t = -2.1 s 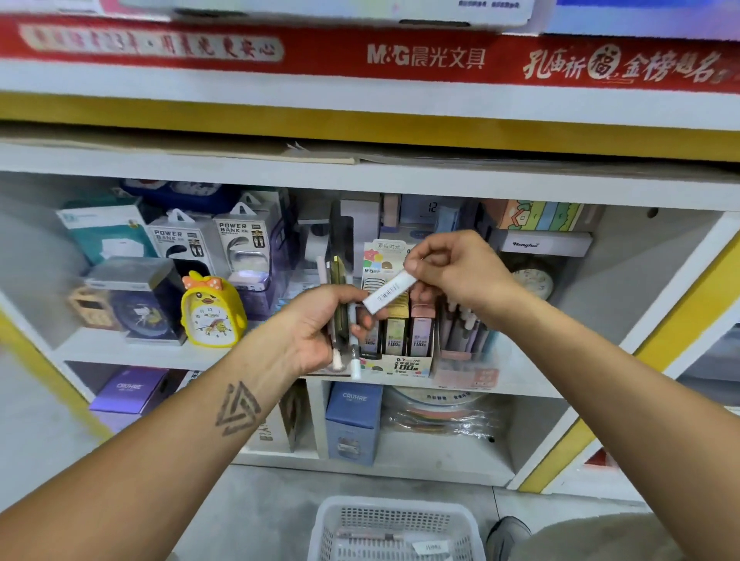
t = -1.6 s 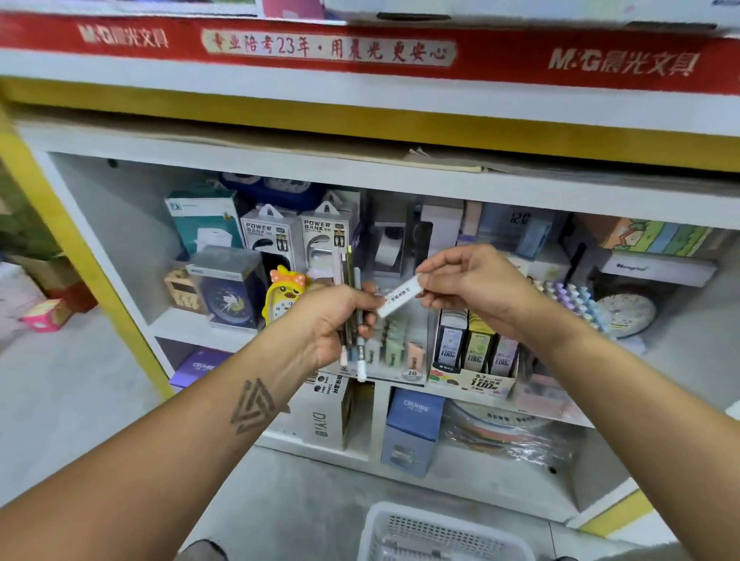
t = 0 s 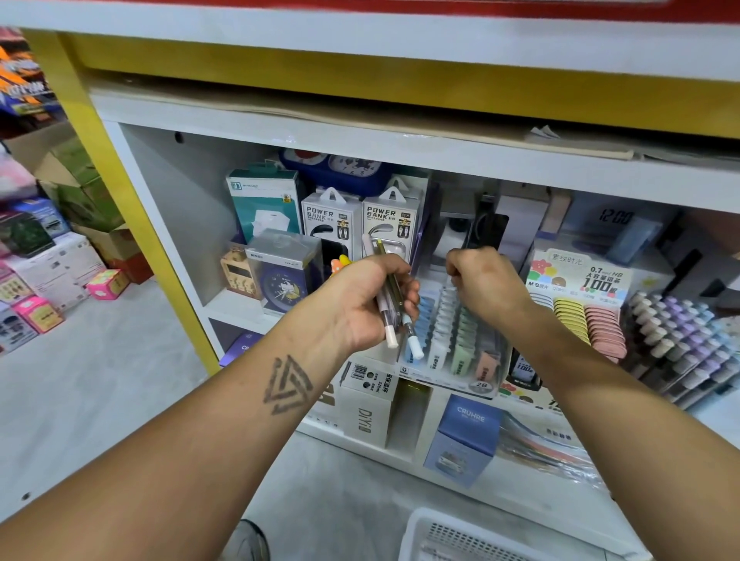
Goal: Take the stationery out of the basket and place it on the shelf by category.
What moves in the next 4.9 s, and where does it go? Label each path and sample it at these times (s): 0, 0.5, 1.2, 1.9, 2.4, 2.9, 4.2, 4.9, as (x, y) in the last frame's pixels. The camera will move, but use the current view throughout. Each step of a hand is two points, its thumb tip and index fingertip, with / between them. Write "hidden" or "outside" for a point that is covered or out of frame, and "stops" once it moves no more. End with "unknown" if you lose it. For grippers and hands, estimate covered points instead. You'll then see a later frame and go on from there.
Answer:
pale blue pen: (409, 332) (423, 328) (501, 272) outside (739, 401) (724, 407) hidden hidden
yellow pencil lead case: (392, 289) (400, 293) (429, 296) (571, 370) (582, 375) (599, 376) (574, 349) (564, 367)
pale blue pencil lead case: hidden hidden hidden hidden hidden hidden (475, 337) (540, 352)
pale pink pen: (384, 309) (392, 312) (433, 316) (582, 396) (594, 391) (605, 389) (467, 331) (509, 337)
left hand: (411, 275)/(414, 279) (420, 285)/(438, 283) (468, 286)/(484, 287) (647, 373)/(650, 375) (659, 378)/(665, 385) (674, 380)/(680, 389) (513, 312)/(516, 327) (560, 342)/(570, 337)
right hand: (470, 277)/(457, 278) (440, 264)/(433, 265) (560, 267)/(546, 266) outside (733, 384)/outside (722, 389)/(717, 381) (599, 323)/(580, 312) (570, 302)/(563, 291)

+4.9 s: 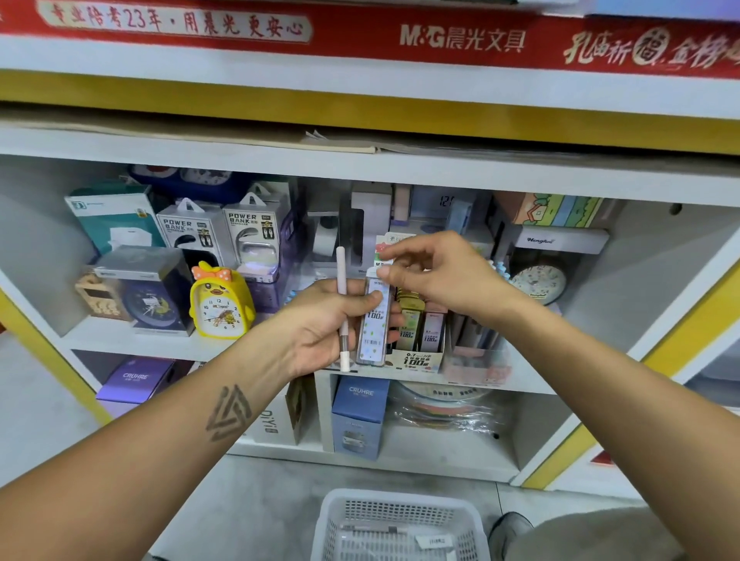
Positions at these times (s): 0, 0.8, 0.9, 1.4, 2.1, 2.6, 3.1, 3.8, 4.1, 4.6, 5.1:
pale pink pen: (343, 309) (305, 297) (305, 297) (326, 311) (407, 266) (479, 308) (472, 324) hidden hidden hidden hidden
left hand: (381, 305)/(392, 300) (335, 282)/(351, 282) (334, 283)/(350, 283) (358, 299)/(362, 303) (365, 274)/(364, 266) (435, 336)/(439, 292) (435, 345)/(441, 288) (383, 474)/(382, 476) outside outside outside
right hand: (381, 271)/(380, 263) (389, 303)/(383, 305) (397, 290)/(387, 291) (365, 278)/(368, 283) (436, 266)/(432, 250) (489, 276)/(490, 272) (470, 308)/(469, 307) (425, 440)/(408, 445) outside/(422, 559) outside outside

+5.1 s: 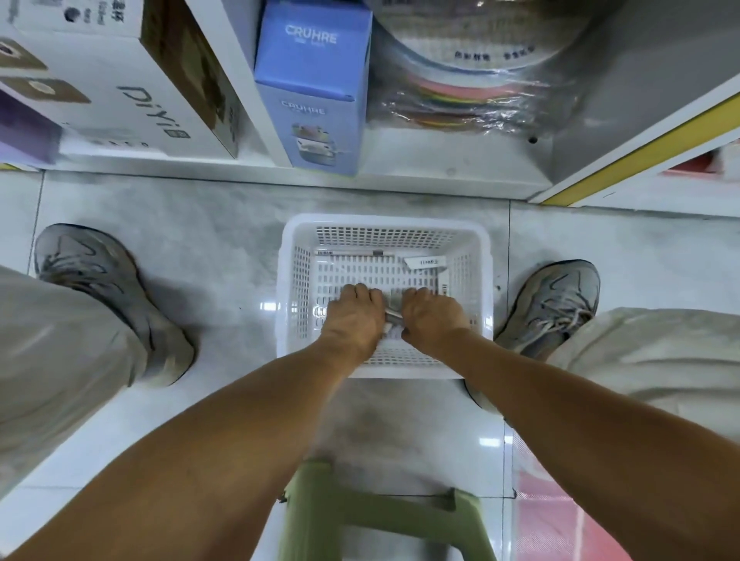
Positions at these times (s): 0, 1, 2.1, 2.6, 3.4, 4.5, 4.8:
blue eraser: hidden hidden hidden hidden (319, 306) (319, 160) hidden
bunch of pens and erasers: (392, 318) (353, 291) (379, 269) (388, 266) (283, 230) outside hidden
left hand: (368, 327)/(368, 298) (376, 290)/(373, 296) (346, 287)/(357, 267) (357, 283)/(366, 257) (290, 277)/(292, 265) (328, 145)/(323, 109) unknown
right hand: (406, 324)/(413, 299) (361, 342)/(357, 331) (432, 291)/(426, 266) (431, 288)/(424, 270) (316, 316)/(328, 274) (356, 73)/(351, 110) unknown

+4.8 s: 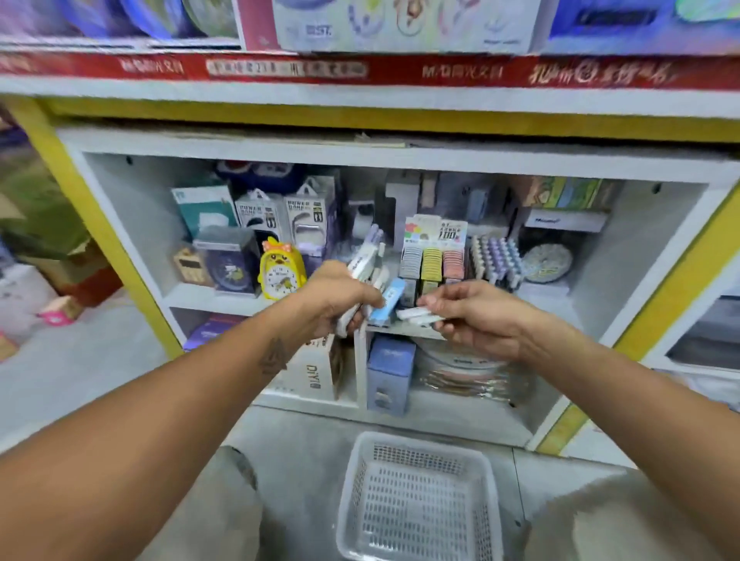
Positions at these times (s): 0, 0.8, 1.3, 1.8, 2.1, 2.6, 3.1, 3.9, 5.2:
white eraser: (413, 312) (367, 247) (355, 238) (366, 242) (381, 259) (382, 282) hidden hidden hidden
white eraser: (425, 319) (383, 252) (375, 251) (379, 245) (398, 255) hidden hidden (391, 259) hidden
blue eraser: (388, 301) (327, 235) (313, 229) (318, 236) (327, 240) (343, 248) (343, 249) (343, 248) (369, 235)
pale pink pen: hidden hidden hidden hidden (317, 264) (329, 273) (329, 274) (329, 269) (340, 246)
bunch of pens and erasers: (361, 273) (299, 224) (284, 220) (288, 224) (298, 228) (315, 234) (315, 235) (316, 234) (322, 232)
left hand: (379, 307)/(369, 301) (324, 242)/(315, 238) (311, 237)/(303, 234) (313, 244)/(304, 239) (323, 248)/(311, 243) (336, 255)/(324, 250) (337, 256)/(325, 250) (338, 254)/(329, 251) (350, 245)/(342, 243)
right hand: (425, 304)/(421, 308) (380, 239)/(380, 239) (369, 240)/(363, 231) (373, 234)/(374, 228) (385, 244)/(386, 242) (390, 274)/(386, 275) (378, 271)/(379, 273) (397, 250)/(387, 244) (365, 230)/(367, 234)

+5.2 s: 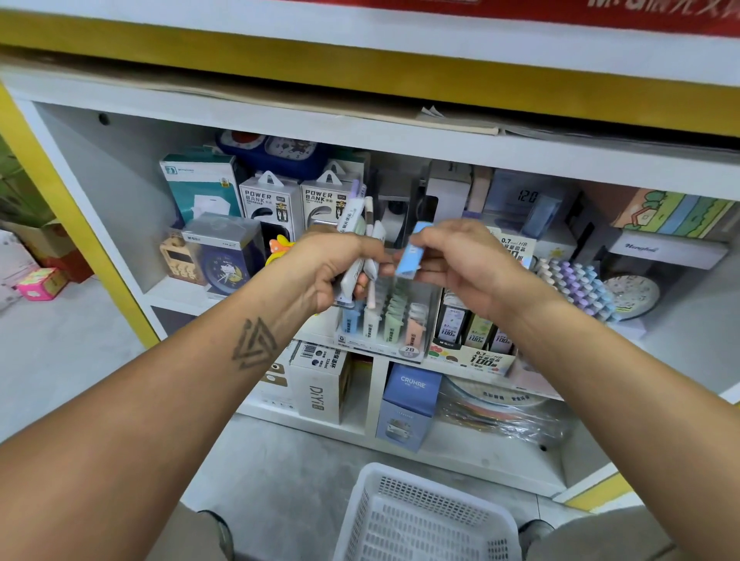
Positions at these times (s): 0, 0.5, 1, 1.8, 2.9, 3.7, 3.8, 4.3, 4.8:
blue eraser: (413, 250) (399, 248) (368, 263) hidden hidden hidden hidden hidden hidden
white eraser: hidden hidden hidden (344, 248) (416, 244) (421, 258) (423, 261) (430, 278) (420, 299)
pale pink pen: (371, 260) (343, 264) (319, 262) (344, 262) (379, 252) (365, 255) stops
white eraser: hidden (325, 262) (306, 260) (328, 263) (364, 273) (351, 271) stops
bunch of pens and erasers: (351, 241) (309, 235) (284, 231) (313, 233) (351, 243) (336, 237) stops
left hand: (386, 261)/(376, 258) (352, 241)/(349, 243) (330, 240)/(328, 238) (362, 242)/(359, 245) (394, 248)/(391, 254) (381, 252)/(373, 255) stops
right hand: (409, 243)/(410, 248) (401, 251)/(397, 240) (382, 256)/(373, 249) (371, 219)/(365, 228) (418, 241)/(404, 227) (429, 263)/(421, 237) (429, 262)/(423, 241) (435, 262)/(439, 261) (419, 291)/(413, 286)

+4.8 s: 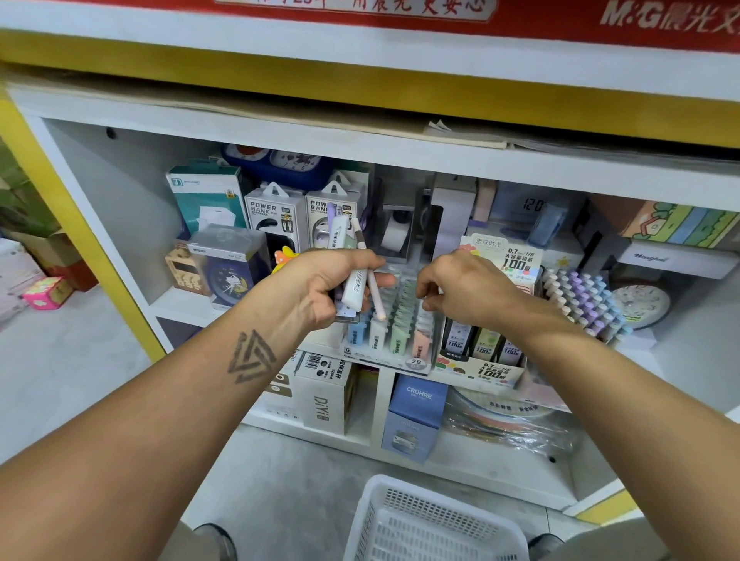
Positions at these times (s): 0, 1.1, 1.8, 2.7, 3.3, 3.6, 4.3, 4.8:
pale pink pen: (370, 272) (487, 275) (586, 340) hidden hidden hidden hidden hidden
white eraser: (355, 287) (416, 300) (508, 321) (517, 317) (435, 276) (413, 286) (428, 289) (425, 310)
bunch of pens and erasers: (341, 254) (408, 265) (496, 298) (484, 291) (375, 253) (363, 246) (342, 259) (357, 269)
left hand: (385, 269)/(377, 268) (462, 278)/(455, 284) (540, 299)/(536, 310) (536, 289)/(510, 285) (412, 254)/(402, 258) (405, 252)/(385, 251) (366, 238)/(368, 260) (384, 249)/(388, 271)
right hand: (426, 302)/(420, 297) (517, 226)/(511, 223) (599, 295)/(597, 291) (552, 299)/(550, 294) (452, 282)/(446, 272) (410, 293)/(405, 262) (431, 272)/(426, 271) (430, 296)/(423, 293)

